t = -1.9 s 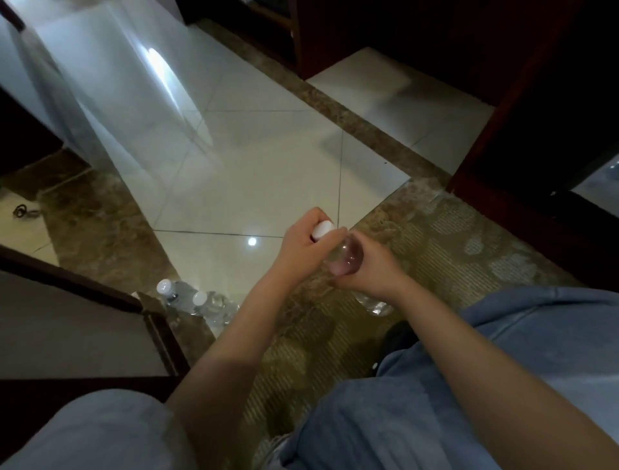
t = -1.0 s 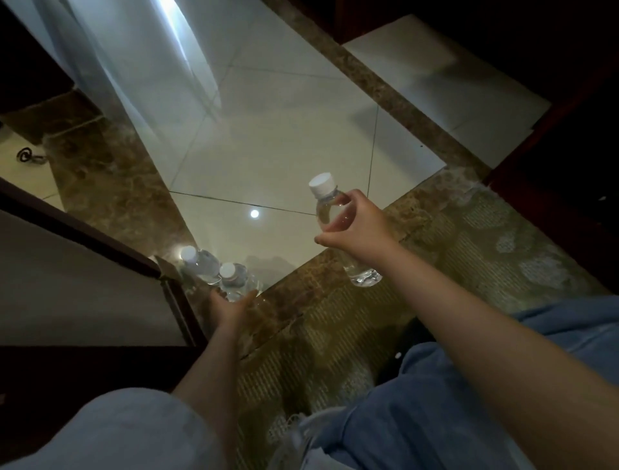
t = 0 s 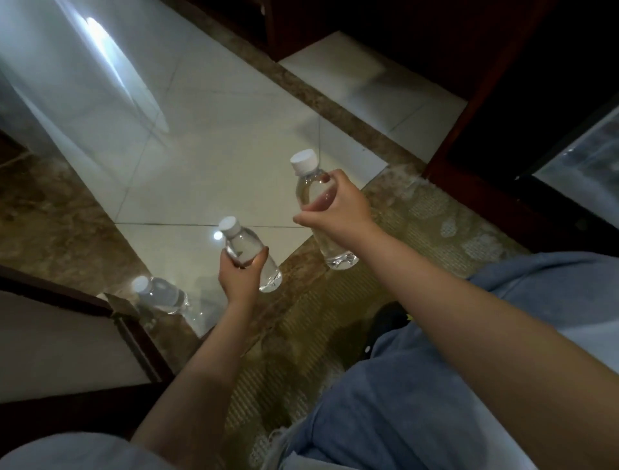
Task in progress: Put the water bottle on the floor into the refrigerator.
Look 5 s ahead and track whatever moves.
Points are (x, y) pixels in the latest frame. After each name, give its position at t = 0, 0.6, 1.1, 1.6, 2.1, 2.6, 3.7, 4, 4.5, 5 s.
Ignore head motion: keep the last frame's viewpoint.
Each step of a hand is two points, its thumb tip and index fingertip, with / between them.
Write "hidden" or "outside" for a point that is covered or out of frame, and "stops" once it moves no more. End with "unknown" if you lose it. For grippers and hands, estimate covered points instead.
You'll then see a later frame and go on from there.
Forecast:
clear water bottle with white cap: (323, 211) outside outside outside outside outside hidden hidden outside outside
clear water bottle with white cap: (250, 255) (483, 122) outside outside outside outside outside outside outside outside
left hand: (266, 250)/(245, 246) (507, 127)/(471, 103) outside outside outside outside outside outside outside outside
right hand: (294, 215)/(315, 182) (592, 99)/outside outside outside outside outside outside outside outside outside

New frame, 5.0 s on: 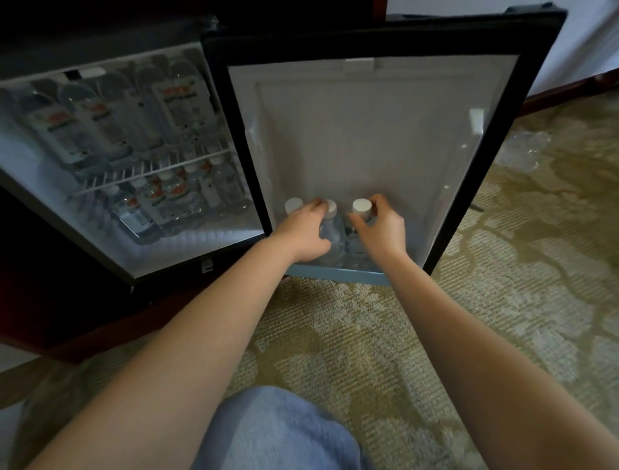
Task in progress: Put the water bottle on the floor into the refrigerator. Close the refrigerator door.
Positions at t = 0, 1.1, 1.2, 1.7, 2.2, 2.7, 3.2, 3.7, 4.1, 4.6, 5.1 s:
clear water bottle with white cap: hidden hidden hidden hidden hidden hidden outside hidden outside (221, 288) (414, 235)
left hand: (328, 236)/(326, 194) outside outside outside unknown
right hand: (352, 212)/(366, 211) outside outside outside outside outside outside unknown

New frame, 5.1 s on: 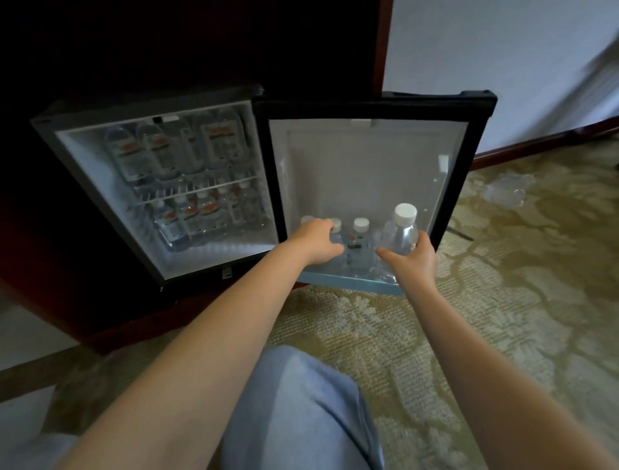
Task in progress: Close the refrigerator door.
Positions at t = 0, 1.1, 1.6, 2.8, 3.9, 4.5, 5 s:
mini refrigerator door: (368, 194) (368, 194) (368, 194) (368, 184) (215, 348) (133, 252) (144, 196)
left hand: (344, 243)/(333, 223) (334, 244)/(332, 225) (332, 246)/(326, 217) (357, 114)/(341, 88) (214, 253)/(190, 193) (57, 203)/(43, 190) (41, 144)/(19, 130)
right hand: (378, 248)/(401, 235) (373, 251)/(403, 237) (390, 259)/(407, 250) (388, 96)/(423, 93) (183, 154)/(227, 159) (111, 190)/(86, 141) (86, 178)/(71, 117)

